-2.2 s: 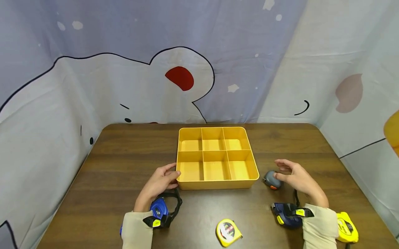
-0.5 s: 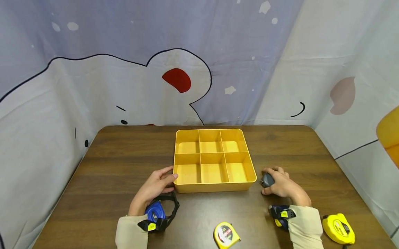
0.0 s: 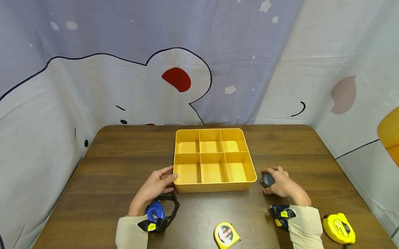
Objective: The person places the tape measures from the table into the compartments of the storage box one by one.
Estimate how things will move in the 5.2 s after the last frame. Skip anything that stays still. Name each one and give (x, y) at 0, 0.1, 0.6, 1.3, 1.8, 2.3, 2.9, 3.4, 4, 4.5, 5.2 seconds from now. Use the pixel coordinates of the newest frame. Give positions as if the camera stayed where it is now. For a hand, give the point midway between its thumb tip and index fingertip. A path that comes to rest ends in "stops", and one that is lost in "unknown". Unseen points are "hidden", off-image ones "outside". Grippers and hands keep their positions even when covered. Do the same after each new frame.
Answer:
small gray tape measure: (268, 180) (268, 180) (268, 178) (270, 176) (269, 173) (270, 170) (270, 166) (269, 163) (267, 160) (261, 154) (250, 150)
right hand: (262, 180) (262, 180) (262, 180) (264, 175) (263, 172) (264, 168) (264, 165) (263, 162) (260, 158) (255, 152) (245, 150)

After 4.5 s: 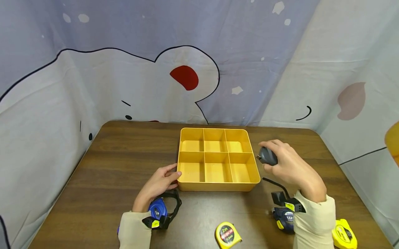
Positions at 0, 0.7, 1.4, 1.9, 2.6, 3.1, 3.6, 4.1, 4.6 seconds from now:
small gray tape measure: (268, 156) (258, 152) (245, 158) (239, 163) (237, 168) (237, 172) (237, 174) stops
right hand: (260, 154) (250, 151) (238, 159) (233, 165) (233, 173) (233, 173) (235, 175) stops

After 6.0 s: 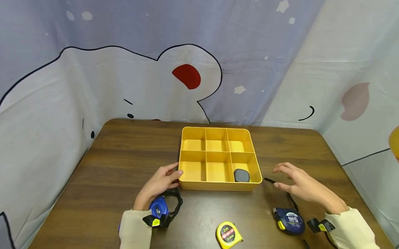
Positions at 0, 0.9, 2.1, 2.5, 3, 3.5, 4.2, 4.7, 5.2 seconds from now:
large yellow tape measure with black strap: (343, 231) (343, 231) (337, 232) (337, 231) (336, 230) (334, 227) (328, 204) (319, 187) (310, 172)
right hand: (271, 178) (307, 206) (324, 228) (325, 229) (325, 229) (323, 227) (318, 202) (310, 187) (302, 169)

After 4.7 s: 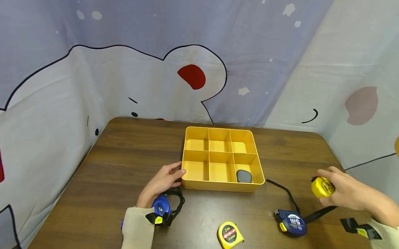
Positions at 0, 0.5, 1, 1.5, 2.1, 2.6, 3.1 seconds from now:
large yellow tape measure with black strap: (324, 187) (313, 169) (303, 155) (288, 144) (269, 132) (251, 129) hidden
right hand: (312, 189) (305, 171) (293, 158) (279, 148) (259, 135) (241, 133) unknown

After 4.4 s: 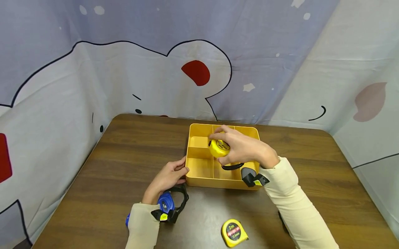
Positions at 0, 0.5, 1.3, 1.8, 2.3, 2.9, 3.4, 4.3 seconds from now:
large yellow tape measure with black strap: (220, 147) (223, 159) (221, 166) (220, 169) (219, 170) (219, 171) (220, 169) (223, 170)
right hand: (213, 150) (218, 160) (216, 167) (216, 168) (218, 169) (217, 171) (215, 169) (260, 176)

